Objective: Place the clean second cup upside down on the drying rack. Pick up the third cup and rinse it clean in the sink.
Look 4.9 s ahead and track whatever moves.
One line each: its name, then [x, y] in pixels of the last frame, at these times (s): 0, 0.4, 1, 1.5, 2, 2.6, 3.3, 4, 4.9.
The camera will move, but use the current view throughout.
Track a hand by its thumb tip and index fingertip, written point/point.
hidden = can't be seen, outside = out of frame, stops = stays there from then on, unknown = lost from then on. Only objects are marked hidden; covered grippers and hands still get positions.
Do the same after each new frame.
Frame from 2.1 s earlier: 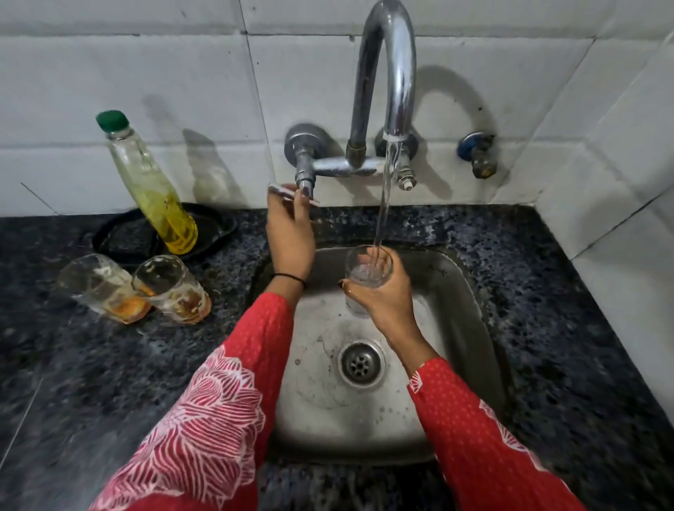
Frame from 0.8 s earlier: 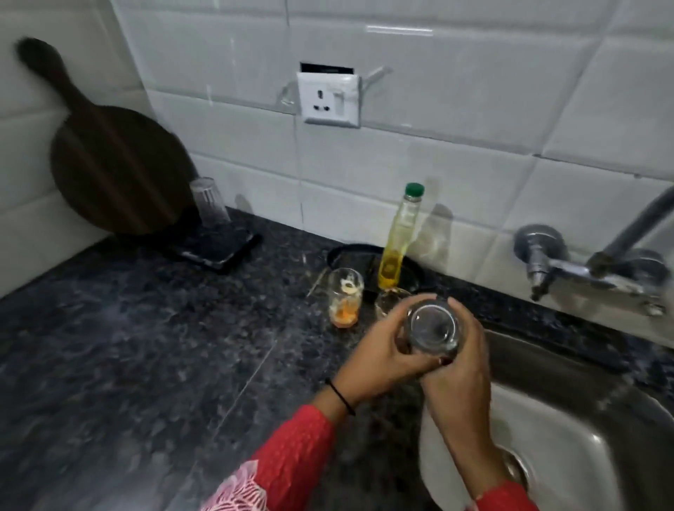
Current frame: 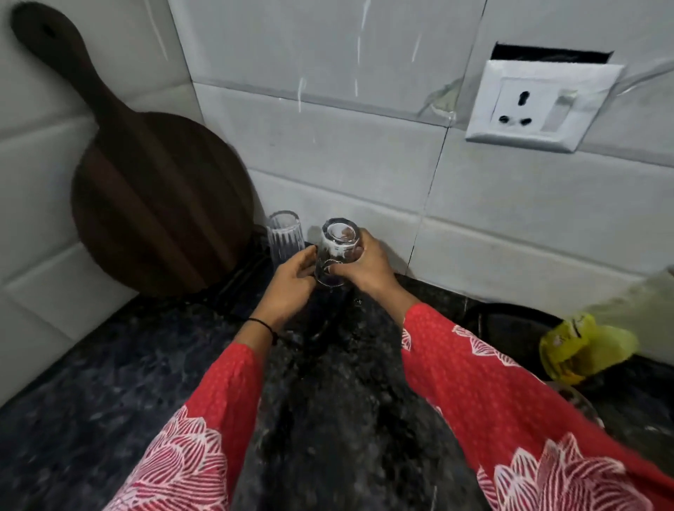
clear drinking glass: [339, 250] [325, 255] [325, 259] [325, 259] [325, 259] [325, 259] hidden hidden hidden
clear faceted drinking glass: [548, 426] [548, 426] [548, 426] [549, 419] outside outside outside outside outside
left hand: [312, 284]/[315, 247] [301, 292]/[304, 256] [363, 317]/[381, 301] [585, 467]/[519, 378] outside outside outside outside outside
right hand: [329, 271]/[341, 236] [319, 281]/[327, 246] [435, 322]/[429, 313] outside outside outside outside outside outside

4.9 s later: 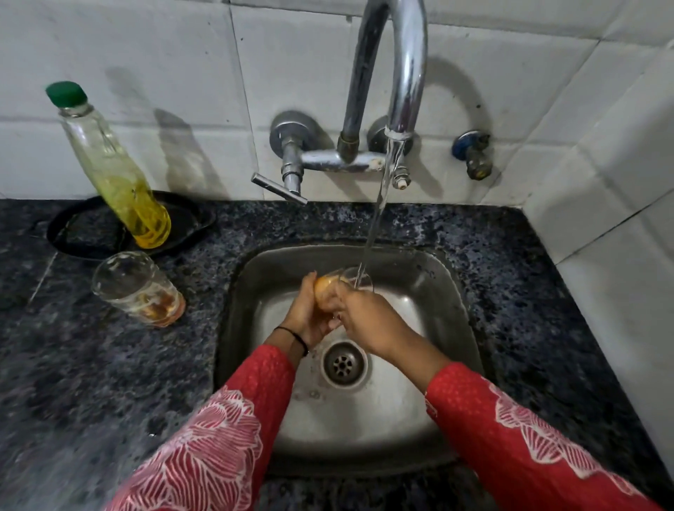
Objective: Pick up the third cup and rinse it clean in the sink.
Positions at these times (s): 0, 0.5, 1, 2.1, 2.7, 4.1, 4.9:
clear faceted drinking glass: [341, 290] [347, 297] [348, 298] [343, 295] [349, 285] [352, 306] [352, 300]
left hand: [314, 270]/[347, 287] [329, 270]/[345, 288] [331, 268]/[352, 289] [326, 272]/[355, 290] [338, 268]/[365, 282] [365, 310]/[376, 310] [370, 299]/[376, 287]
right hand: [341, 312]/[325, 291] [342, 323]/[331, 309] [341, 317]/[338, 320] [336, 305]/[330, 309] [343, 296]/[334, 289] [342, 257]/[350, 280] [356, 261]/[355, 276]

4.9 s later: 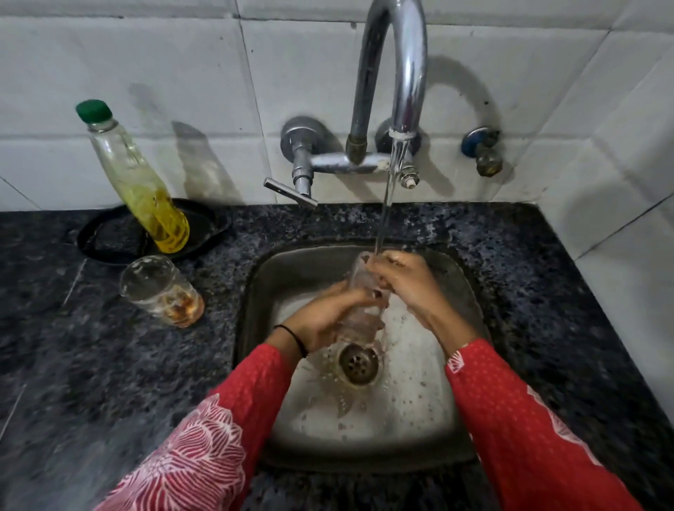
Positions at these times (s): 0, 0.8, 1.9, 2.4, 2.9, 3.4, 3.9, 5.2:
clear faceted drinking glass: [364, 298] [366, 300] [365, 297] [359, 308] [366, 291] [362, 284] [391, 293] [371, 274]
left hand: [382, 297]/[387, 285] [386, 306]/[380, 285] [377, 281]/[393, 286] [382, 315]/[377, 298] [383, 315]/[365, 286] [363, 317]/[362, 290] [396, 269]/[399, 257] [294, 189]/[292, 185]
right hand: [367, 260]/[367, 274] [367, 258]/[371, 272] [372, 250]/[368, 260] [358, 263]/[361, 284] [361, 266]/[367, 285] [362, 290]/[359, 287] [416, 296]/[394, 288] [362, 278]/[359, 277]

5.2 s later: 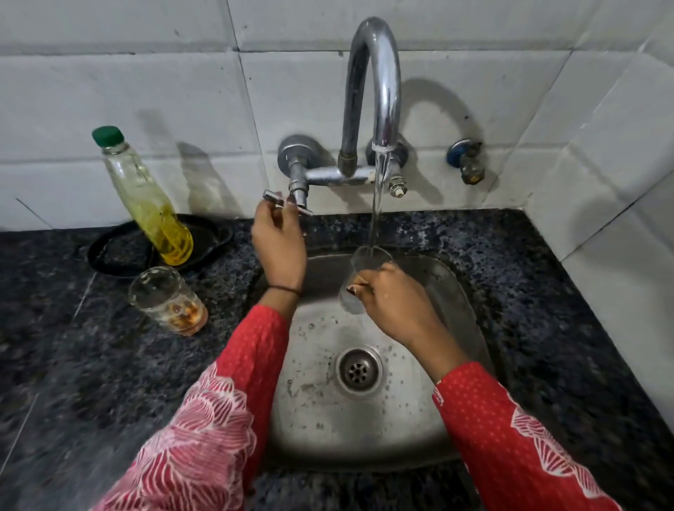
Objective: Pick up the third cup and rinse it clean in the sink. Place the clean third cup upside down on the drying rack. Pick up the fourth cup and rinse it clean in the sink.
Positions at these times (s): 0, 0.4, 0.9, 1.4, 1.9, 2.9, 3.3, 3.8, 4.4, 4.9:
clear faceted drinking glass: [364, 278] [349, 299] [330, 370] [243, 363] outside outside outside outside outside hidden
clear drinking glass: [168, 301] [168, 301] [168, 301] [168, 301] [168, 301] [168, 301] [168, 301] [169, 296] [331, 346] [376, 306]
chrome tap lever handle: [289, 203] [297, 201] [297, 201] [297, 201] [297, 201] [297, 201] [297, 201] [297, 201] [297, 201] [297, 184]
left hand: [290, 201]/[288, 198] [298, 246]/[304, 220] [337, 384]/[319, 342] [248, 393]/[214, 338] outside outside outside [152, 321]/[117, 265] [342, 371]/[325, 324] [307, 181]/[313, 214]
right hand: [356, 282]/[354, 281] [362, 286]/[357, 294] [354, 359]/[339, 374] [247, 393]/[259, 332] outside outside outside [220, 327]/[211, 317] [308, 392]/[329, 315] [353, 317]/[389, 265]

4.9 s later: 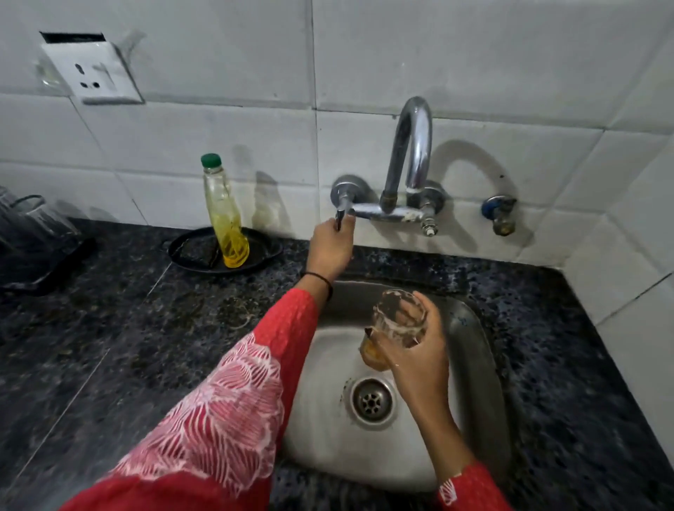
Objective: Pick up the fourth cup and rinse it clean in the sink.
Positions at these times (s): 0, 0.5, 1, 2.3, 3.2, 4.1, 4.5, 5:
clear drinking glass: [393, 329] [375, 316] [372, 343] [382, 323] [389, 336] [374, 332] [373, 333] [400, 337]
chrome tap lever handle: [341, 214] [330, 231] stops
left hand: [349, 212]/[350, 239] [317, 242]/[335, 247] [365, 328]/[384, 338] [371, 298]/[383, 315] [377, 309]/[392, 326] [349, 307]/[387, 324] [354, 307]/[382, 325] [405, 304]/[409, 302]
right hand: [369, 330]/[407, 291] [354, 319]/[390, 276] [363, 335]/[369, 330] [375, 315]/[365, 315] [375, 335]/[369, 332] [381, 343]/[372, 326] [371, 345]/[361, 341] [417, 352]/[412, 349]

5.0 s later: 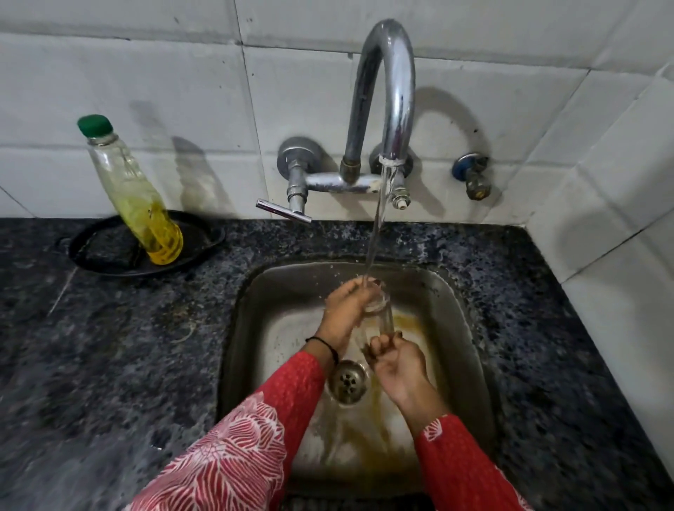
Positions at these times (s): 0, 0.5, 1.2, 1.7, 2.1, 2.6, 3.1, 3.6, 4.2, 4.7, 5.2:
clear drinking glass: [374, 319] [342, 315] [353, 306] [351, 324] [358, 323] [355, 319] [351, 311] [350, 316] [353, 312] [359, 306] [365, 297]
left hand: [379, 287]/[383, 285] [339, 307]/[366, 308] [378, 332]/[358, 293] [366, 321]/[371, 304] [377, 322]/[383, 312] [371, 310]/[381, 320] [374, 333]/[364, 314] [374, 323]/[373, 308] [373, 327]/[363, 309] [367, 343]/[352, 294] [370, 301]/[356, 258]
right hand: [393, 334]/[389, 334] [366, 279]/[364, 296] [355, 284]/[358, 302] [347, 280]/[351, 299] [366, 280]/[364, 293] [351, 273]/[355, 293] [342, 283]/[350, 303] [351, 275]/[355, 296] [352, 280]/[359, 301] [337, 318]/[357, 278] [393, 282]/[360, 289]

